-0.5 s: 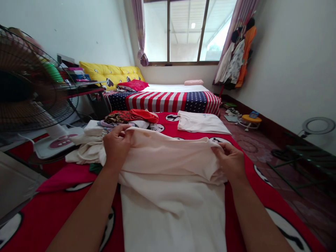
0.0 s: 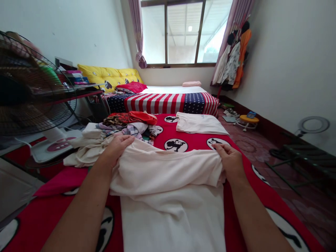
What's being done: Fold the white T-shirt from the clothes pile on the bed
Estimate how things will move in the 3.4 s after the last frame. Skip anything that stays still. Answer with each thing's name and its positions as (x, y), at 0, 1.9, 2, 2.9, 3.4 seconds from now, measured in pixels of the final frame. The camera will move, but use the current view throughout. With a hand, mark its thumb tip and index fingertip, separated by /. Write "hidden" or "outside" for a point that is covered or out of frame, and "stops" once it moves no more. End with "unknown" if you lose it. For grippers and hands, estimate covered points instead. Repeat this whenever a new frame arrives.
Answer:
white T-shirt: (171, 195) (171, 194) (171, 194) (189, 198) (189, 181)
left hand: (138, 136)/(136, 141) (138, 138)/(136, 138) (135, 139)/(135, 140) (89, 130)/(89, 113) (125, 93)/(128, 90)
right hand: (215, 144)/(213, 144) (221, 147)/(222, 144) (205, 157)/(208, 147) unknown

